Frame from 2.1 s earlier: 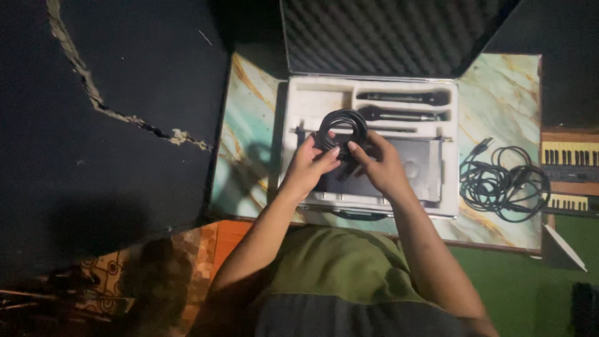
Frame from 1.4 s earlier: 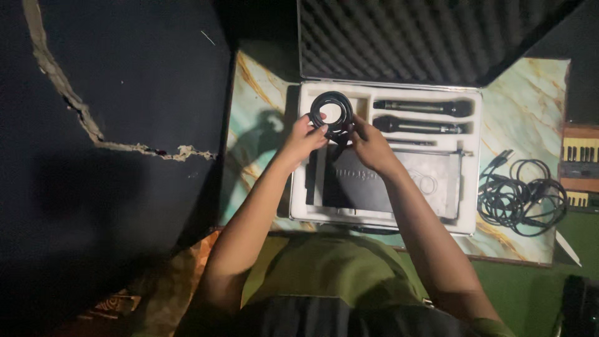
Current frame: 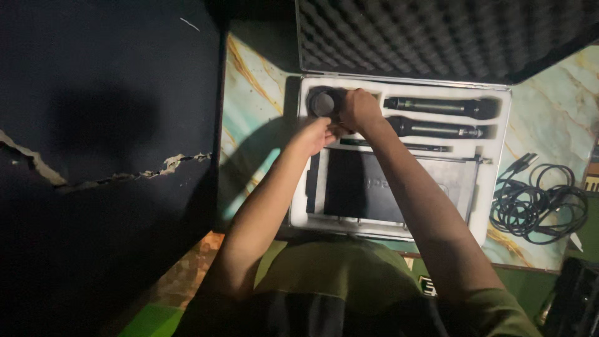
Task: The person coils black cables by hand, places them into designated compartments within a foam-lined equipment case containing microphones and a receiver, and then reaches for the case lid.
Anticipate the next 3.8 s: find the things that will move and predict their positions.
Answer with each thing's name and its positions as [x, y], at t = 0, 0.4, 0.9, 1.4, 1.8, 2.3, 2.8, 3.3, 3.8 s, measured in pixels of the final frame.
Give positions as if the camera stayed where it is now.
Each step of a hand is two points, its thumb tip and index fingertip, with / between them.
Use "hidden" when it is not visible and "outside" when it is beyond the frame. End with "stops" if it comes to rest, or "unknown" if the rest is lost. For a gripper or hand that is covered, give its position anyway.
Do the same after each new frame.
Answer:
black audio cable: [326, 105] [327, 106] [331, 112] [335, 112] [335, 112] [341, 114] [339, 111] [334, 110] [332, 103]
left hand: [333, 118]/[340, 118] [328, 120]/[322, 136] [322, 111]/[315, 106] [323, 113]/[314, 98] [320, 113]/[312, 97] [339, 123]/[332, 92] [334, 130]/[329, 99] [333, 128]/[320, 114] [331, 120]/[321, 116]
right hand: [349, 111]/[352, 109] [345, 114]/[347, 110] [348, 107]/[350, 102] [353, 130]/[356, 120] [364, 113]/[361, 107] [353, 133]/[356, 108] [351, 127]/[353, 103] [357, 125]/[353, 102] [359, 124]/[352, 111]

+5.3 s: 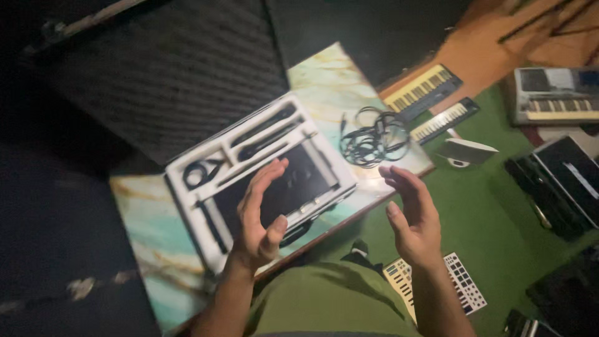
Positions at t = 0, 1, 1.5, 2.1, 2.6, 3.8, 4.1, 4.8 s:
black audio cable: [376, 139] [376, 139] [376, 139] [395, 121] [405, 115] [419, 44] [423, 36] [375, 64]
left hand: [285, 215]/[279, 168] [469, 156]/[470, 139] [442, 121]/[443, 112] [430, 122]/[425, 118] [436, 103]/[431, 103] [475, 49]/[467, 41] [481, 52]/[476, 61] [463, 52]/[468, 57]
right hand: [388, 206]/[397, 170] [531, 168]/[524, 152] [483, 124]/[479, 116] [439, 113]/[430, 105] [450, 92]/[442, 87] outside outside [460, 98]/[455, 86]

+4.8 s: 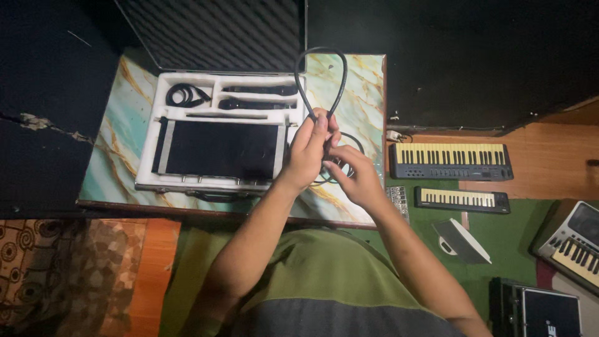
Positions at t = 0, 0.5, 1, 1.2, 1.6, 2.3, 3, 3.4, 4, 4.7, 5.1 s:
black audio cable: [321, 98] [313, 116] [331, 150] [340, 150] [341, 153] [329, 155] [335, 142] [335, 145] [339, 151] [348, 155] [348, 159]
left hand: [322, 118]/[334, 128] [306, 111]/[327, 106] [342, 147]/[337, 166] [337, 150]/[332, 146] [334, 150]/[334, 145] [321, 144]/[324, 148] [314, 143]/[321, 135] [329, 150]/[334, 141] [349, 145]/[346, 140] [343, 174]/[350, 155] [339, 161]/[350, 146]
right hand: [327, 167]/[328, 153] [342, 159]/[340, 147] [345, 160]/[345, 142] [347, 160]/[346, 144] [350, 161]/[352, 152] [338, 157]/[337, 153] [351, 150]/[354, 138] [346, 158]/[346, 146] [333, 172]/[338, 166] [349, 159]/[349, 167] [344, 160]/[346, 157]

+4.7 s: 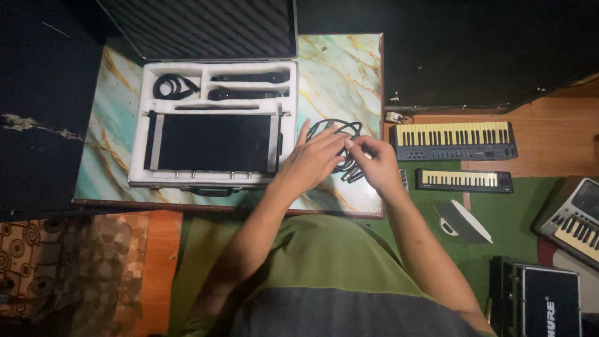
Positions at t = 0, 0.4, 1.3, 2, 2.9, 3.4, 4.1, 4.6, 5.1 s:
black audio cable: [346, 140] [345, 144] [342, 143] [342, 143] [343, 128] [345, 130] [344, 124] [341, 125] [339, 128]
left hand: [341, 160]/[348, 140] [336, 147]/[348, 131] [334, 134]/[344, 133] [339, 134]/[336, 145] [329, 122]/[339, 123] [336, 124]/[338, 119] [329, 121]/[338, 129] [332, 120]/[341, 123] [345, 164]/[343, 135]
right hand: [348, 144]/[348, 152] [342, 146]/[344, 142] [350, 144]/[349, 123] [343, 152]/[345, 142] [361, 133]/[360, 128] [357, 133]/[358, 131] [357, 128]/[357, 123] [352, 129]/[348, 131] [349, 133]/[353, 131]

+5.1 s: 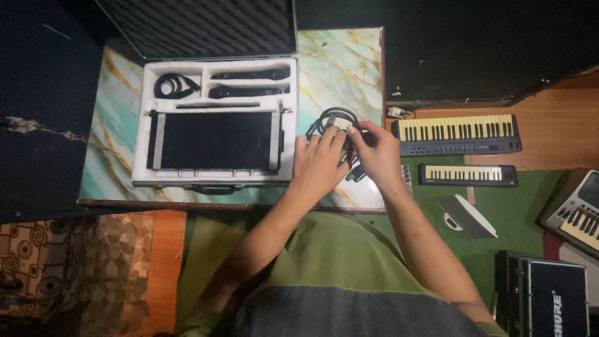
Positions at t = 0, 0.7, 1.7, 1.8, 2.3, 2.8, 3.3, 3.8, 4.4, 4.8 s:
black audio cable: [339, 125] [341, 141] [340, 152] [338, 153] [331, 140] [347, 142] [348, 145] [352, 143] [348, 144] [345, 143]
left hand: [345, 162]/[342, 133] [342, 150]/[329, 151] [337, 141]/[338, 158] [339, 139]/[336, 158] [315, 116]/[320, 140] [336, 133]/[346, 146] [336, 136]/[346, 134] [336, 136]/[343, 132] [330, 127]/[346, 141] [326, 128]/[346, 137]
right hand: [349, 130]/[353, 128] [347, 154]/[347, 138] [358, 156]/[347, 137] [355, 155]/[346, 137] [341, 156]/[339, 154] [356, 140]/[347, 134] [353, 139]/[345, 141] [362, 135]/[352, 134] stops

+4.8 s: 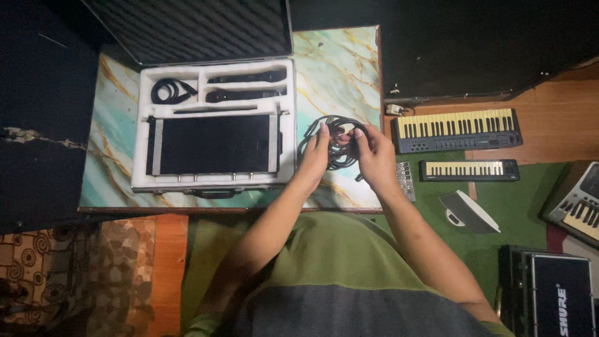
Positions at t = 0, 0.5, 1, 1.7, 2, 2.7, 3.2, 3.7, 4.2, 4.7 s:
black audio cable: [343, 139] [349, 130] [352, 127] [338, 137] [337, 138] [338, 150] [329, 169] [262, 196] [151, 211] [109, 201]
left hand: [323, 124]/[344, 132] [320, 140]/[327, 149] [321, 143]/[326, 141] [318, 134]/[321, 119] [320, 135]/[328, 123] [327, 151]/[334, 138] [326, 166]/[319, 130] [256, 187]/[243, 151] [147, 209]/[148, 201] [109, 198]/[111, 196]
right hand: [356, 131]/[348, 132] [367, 124]/[358, 121] [369, 123]/[360, 121] [351, 133]/[346, 139] [349, 137]/[349, 142] [344, 148]/[342, 121] [334, 174]/[325, 156] [265, 192]/[262, 183] [145, 209]/[143, 196] [98, 196]/[95, 189]

